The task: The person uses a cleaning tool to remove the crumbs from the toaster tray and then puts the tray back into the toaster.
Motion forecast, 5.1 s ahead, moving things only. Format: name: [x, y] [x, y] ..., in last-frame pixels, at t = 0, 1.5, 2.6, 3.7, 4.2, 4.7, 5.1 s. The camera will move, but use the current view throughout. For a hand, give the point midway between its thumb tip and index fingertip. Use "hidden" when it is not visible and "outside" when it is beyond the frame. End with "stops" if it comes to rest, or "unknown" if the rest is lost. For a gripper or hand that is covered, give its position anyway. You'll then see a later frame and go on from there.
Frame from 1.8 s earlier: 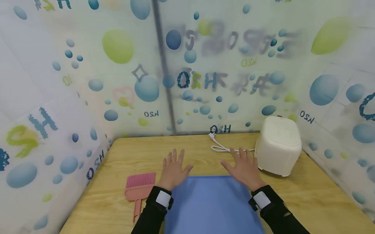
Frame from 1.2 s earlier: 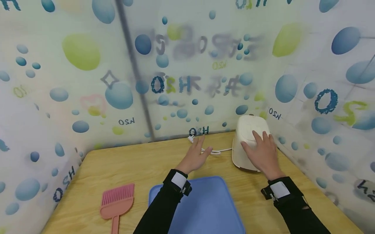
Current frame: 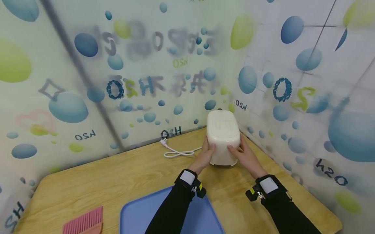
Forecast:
metal toaster crumb tray with brown handle: hidden [227, 168] [224, 170] [222, 170] [223, 172] [224, 176] [224, 179]
left hand: [215, 139] [223, 163] [223, 166] [219, 171] [221, 173] [222, 181] [222, 188]
right hand: [238, 137] [235, 140] [234, 140] [234, 172] [236, 175] [237, 181] [238, 189]

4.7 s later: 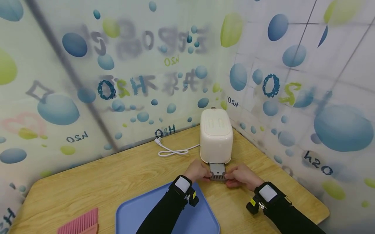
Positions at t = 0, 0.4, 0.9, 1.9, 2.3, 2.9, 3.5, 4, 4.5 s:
metal toaster crumb tray with brown handle: [217, 172] [218, 175] [218, 179] [212, 183] [208, 182] [195, 175] [174, 165] [170, 163] [170, 163]
left hand: [216, 177] [216, 183] [215, 190] [210, 200] [207, 199] [197, 192] [186, 180] [187, 176] [157, 185]
right hand: [230, 177] [231, 183] [230, 192] [228, 200] [224, 199] [211, 187] [194, 167] [191, 162] [190, 157]

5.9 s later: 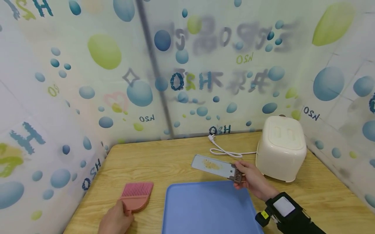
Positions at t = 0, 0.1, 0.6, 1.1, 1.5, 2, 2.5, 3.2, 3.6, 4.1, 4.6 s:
metal toaster crumb tray with brown handle: [216, 168] [216, 168] [216, 168] [217, 168] [216, 170] [215, 172] [215, 183] [225, 187] stops
pink hand brush: [135, 200] [136, 197] [132, 192] [138, 190] [138, 190] [156, 181] [179, 178] [201, 177] [205, 179] [202, 180] [199, 181]
left hand: [133, 215] [134, 213] [128, 183] [140, 185] [140, 182] [154, 171] [176, 168] [201, 167] [207, 173] [205, 174] [200, 175]
right hand: [238, 163] [238, 163] [238, 163] [238, 164] [238, 164] [237, 166] [233, 174] [227, 178] [229, 177] stops

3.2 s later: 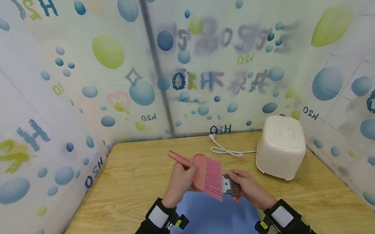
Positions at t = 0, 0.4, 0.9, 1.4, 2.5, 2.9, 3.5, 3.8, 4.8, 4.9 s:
pink hand brush: [203, 174] [207, 176] [204, 177] [201, 178] [197, 178] [195, 177] [194, 178] [192, 178] [186, 179] [185, 179]
left hand: [203, 165] [209, 170] [206, 171] [202, 172] [198, 172] [197, 172] [196, 172] [193, 173] [186, 174] [185, 174]
right hand: [229, 175] [230, 175] [231, 176] [233, 175] stops

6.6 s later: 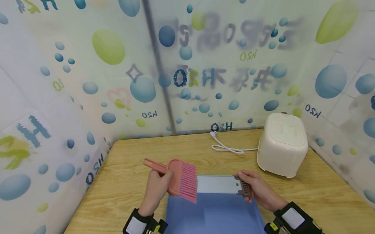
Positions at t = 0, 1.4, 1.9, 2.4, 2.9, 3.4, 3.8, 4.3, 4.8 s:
metal toaster crumb tray with brown handle: [221, 185] [222, 185] [231, 186] [236, 187] [235, 187] [231, 186] [229, 186] [226, 185] [225, 185]
pink hand brush: [178, 178] [195, 169] [208, 169] [214, 174] [213, 175] [207, 175] [202, 176] [197, 176] [194, 177]
left hand: [178, 173] [194, 163] [209, 161] [215, 165] [214, 168] [209, 169] [204, 170] [198, 170] [194, 172]

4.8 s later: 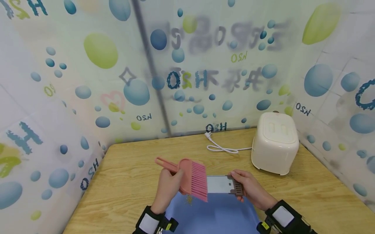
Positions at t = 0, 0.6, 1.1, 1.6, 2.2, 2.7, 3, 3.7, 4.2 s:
metal toaster crumb tray with brown handle: [220, 185] [219, 185] [218, 185] [218, 185] [219, 184] [221, 184] [220, 184] [220, 184] [230, 186]
pink hand brush: [189, 177] [185, 178] [182, 178] [177, 178] [175, 177] [174, 178] [176, 174] [196, 169] [209, 171]
left hand: [189, 172] [184, 173] [180, 174] [176, 173] [174, 173] [173, 172] [175, 169] [196, 162] [209, 164]

